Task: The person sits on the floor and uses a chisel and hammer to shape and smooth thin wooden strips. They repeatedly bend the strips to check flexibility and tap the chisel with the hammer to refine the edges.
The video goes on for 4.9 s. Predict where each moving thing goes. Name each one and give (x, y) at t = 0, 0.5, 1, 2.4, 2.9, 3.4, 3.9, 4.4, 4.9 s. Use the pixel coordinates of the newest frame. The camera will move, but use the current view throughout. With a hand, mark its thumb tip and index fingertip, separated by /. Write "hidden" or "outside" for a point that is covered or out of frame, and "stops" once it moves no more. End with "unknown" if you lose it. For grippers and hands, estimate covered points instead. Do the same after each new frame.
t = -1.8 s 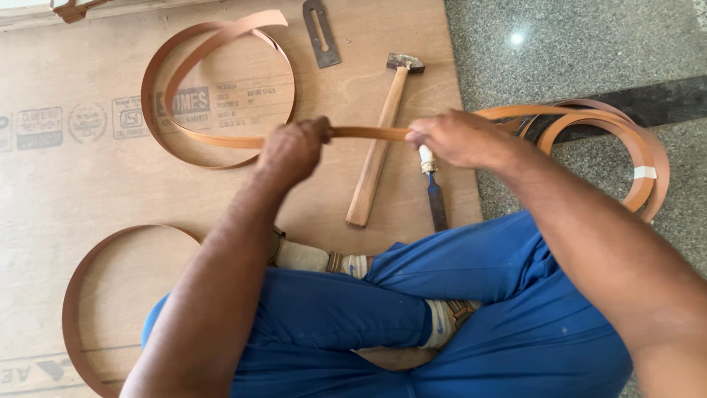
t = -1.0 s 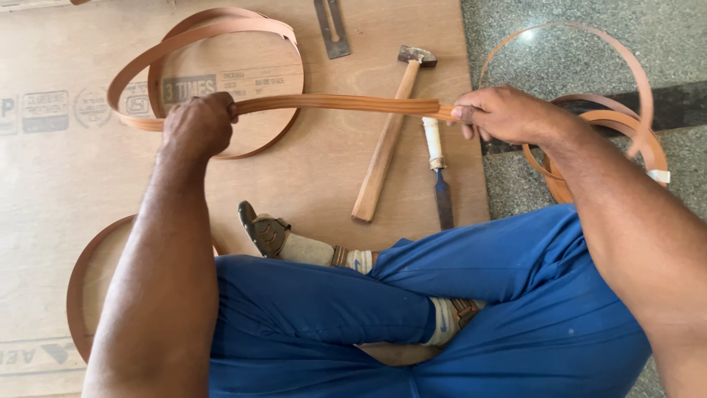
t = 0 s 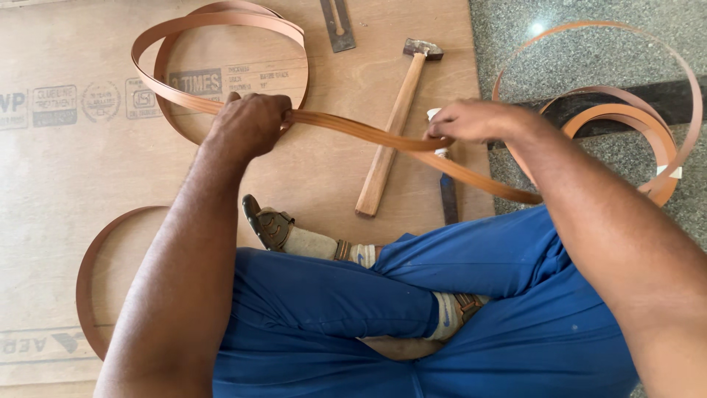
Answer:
hammer with wooden handle: (395, 122) (395, 122) (395, 122) (395, 122) (395, 122) (395, 122) (395, 122) (403, 118) (364, 60)
curled lengths of orange wood-grain strip: (237, 111) (235, 110) (244, 102) (206, 157) (187, 165) (166, 153) (184, 153) (180, 99) (203, 110)
left hand: (283, 118)/(285, 123) (278, 115)/(285, 119) (294, 104)/(298, 116) (266, 158)/(267, 159) (274, 160)/(263, 170) (79, 155)/(39, 170) (138, 154)/(112, 134) (401, 134)/(387, 116) (341, 81)/(344, 70)
right hand: (428, 131)/(425, 140) (409, 128)/(431, 144) (382, 130)/(391, 151) (399, 157)/(415, 169) (412, 153)/(412, 160) (423, 153)/(424, 162) (424, 163)/(426, 172) (417, 167)/(418, 177) (415, 172)/(415, 182)

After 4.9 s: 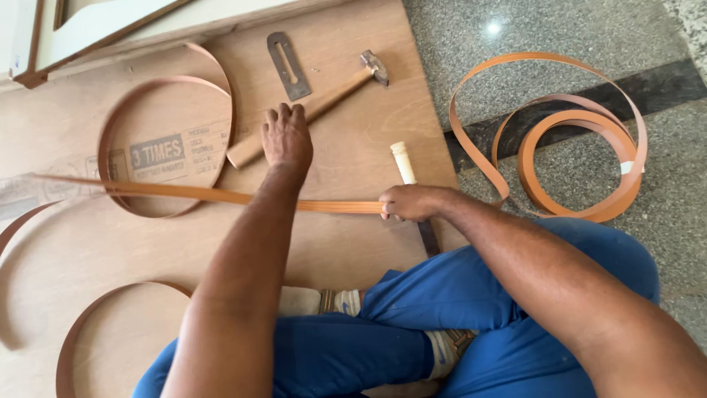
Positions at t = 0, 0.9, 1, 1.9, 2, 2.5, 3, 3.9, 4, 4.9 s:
chisel with white handle: (413, 193) (413, 193) (424, 189) (459, 86) (471, 93) (400, 188) (396, 188) (424, 120) (466, 130) (419, 173)
curled lengths of orange wood-grain strip: (155, 189) (141, 181) (142, 175) (143, 179) (147, 177) (142, 180) (144, 173) (138, 167) (138, 166) (145, 166)
left hand: (298, 128)/(299, 116) (373, 195)/(371, 201) (372, 194)/(369, 199) (363, 192)/(358, 197) (362, 192)/(358, 197) (362, 192)/(355, 195) (363, 193)/(356, 194) (379, 223)/(384, 210) stops
right hand: (387, 210)/(389, 218) (387, 200)/(391, 209) (391, 183)/(396, 190) (443, 59)/(463, 28) (437, 63)/(453, 43) (392, 205)/(399, 192) (392, 204)/(398, 190) (395, 127)/(416, 124) (439, 78)/(454, 92) (401, 157)/(419, 164)

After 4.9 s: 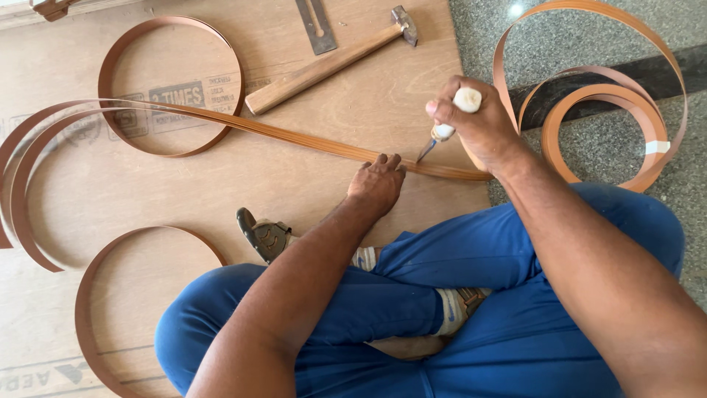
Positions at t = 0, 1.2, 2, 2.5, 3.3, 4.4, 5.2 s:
chisel with white handle: (444, 129) (441, 145) (436, 147) (439, 145) (435, 144) stops
left hand: (397, 181)/(400, 173) (401, 178)/(403, 170) (399, 182)/(401, 172) (401, 178)/(403, 171) (402, 178)/(404, 172) (402, 179)/(414, 164) (402, 121)/(426, 67)
right hand: (430, 108)/(448, 117) (428, 142)/(436, 148) (425, 144)/(433, 150) (424, 141)/(432, 148) (420, 140)/(426, 146) (418, 139)/(420, 145) (416, 138)/(420, 143)

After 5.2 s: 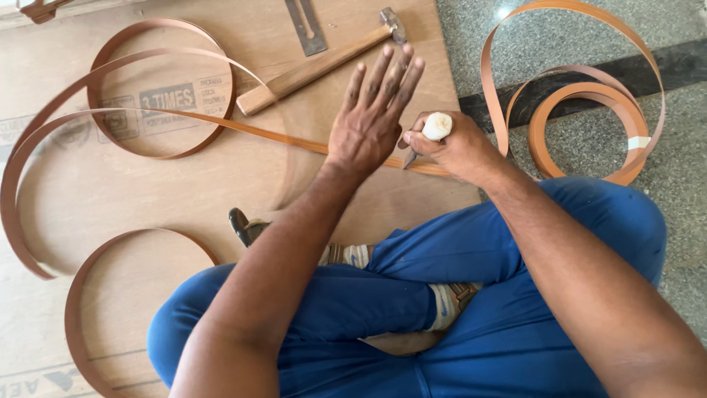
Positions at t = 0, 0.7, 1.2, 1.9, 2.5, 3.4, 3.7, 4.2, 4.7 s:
hammer with wooden handle: (320, 65) (333, 69) (376, 63) (383, 109) (373, 94) (370, 80) stops
chisel with white handle: (424, 139) (431, 139) (429, 139) (429, 139) (432, 137) (447, 114) (408, 109) (396, 120) (395, 120)
left hand: (391, 121)/(413, 67) (303, 99)/(295, 81) (307, 128)/(296, 145) (292, 212)/(268, 199) (325, 160)/(302, 145) (406, 132)/(402, 131) (383, 139)/(379, 139) (372, 137)/(370, 123) (474, 123)/(462, 130)
right hand: (405, 139)/(408, 144) (409, 142)/(412, 147) (406, 139)/(410, 148) (408, 140)/(411, 148) (408, 139)/(411, 146) (485, 64)/(457, 82) (508, 68)/(488, 89) (568, 73)/(546, 61) (579, 9)/(469, 41)

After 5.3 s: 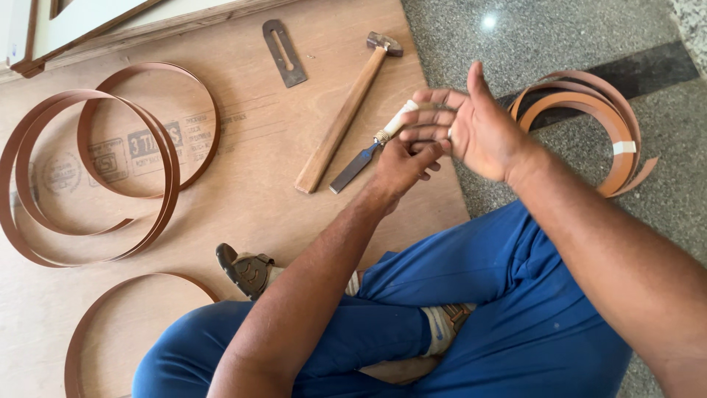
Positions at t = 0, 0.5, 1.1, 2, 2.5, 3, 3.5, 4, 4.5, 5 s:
taped roll of orange edge banding: (574, 144) (578, 147) (561, 98) (540, 115) (541, 110) (541, 110) (541, 110) (541, 110) (540, 107) (549, 77)
left hand: (442, 145)/(441, 143) (442, 168)/(435, 165) (438, 174)/(431, 170) (436, 163)/(427, 169) (403, 124)/(398, 109) (353, 118)/(359, 112) (4, 84)/(23, 81) (137, 25)/(164, 12) (92, 47)/(121, 46) (103, 43)/(132, 39)
right hand: (481, 64)/(419, 97) (537, 209)/(548, 176) (534, 139)/(547, 134) (485, 127)/(476, 126) (421, 148)/(412, 135) (491, 113)/(496, 102) (561, 58)/(572, 43) (525, 88)/(532, 86) (518, 176)/(517, 131) (543, 118)/(550, 97)

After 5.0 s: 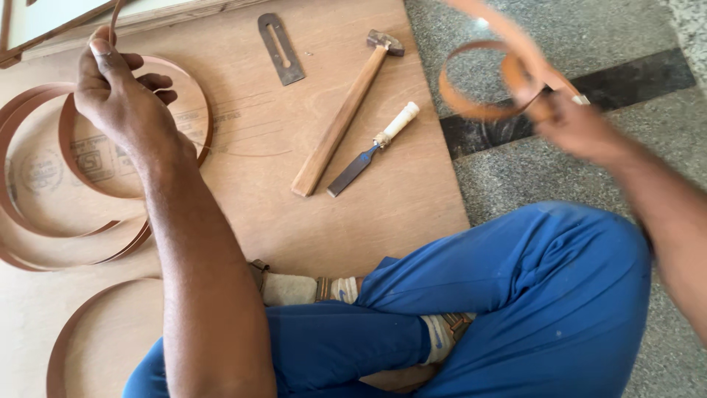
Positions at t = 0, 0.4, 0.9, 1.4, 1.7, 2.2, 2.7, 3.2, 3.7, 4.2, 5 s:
taped roll of orange edge banding: (541, 91) (596, 125) (573, 124) stops
left hand: (96, 44)/(126, 41) (85, 46)/(115, 41) (103, 51)/(129, 45) (104, 44)/(117, 30) (167, 54)/(156, 21) (171, 123)/(180, 127) (139, 176)/(141, 178) (115, 108)/(136, 114) (173, 75)/(200, 78) (45, 93)/(60, 77) (177, 85)/(166, 74)
right hand: (534, 128)/(541, 108) (614, 70)/(610, 61) (585, 73)/(588, 64) (484, 176)/(490, 160) (474, 186)/(469, 159) (449, 75)/(446, 79) (490, 18)/(476, 15) (435, 42)/(419, 52) (349, 226)/(348, 241) (520, 171)/(539, 143) (349, 206)/(323, 143)

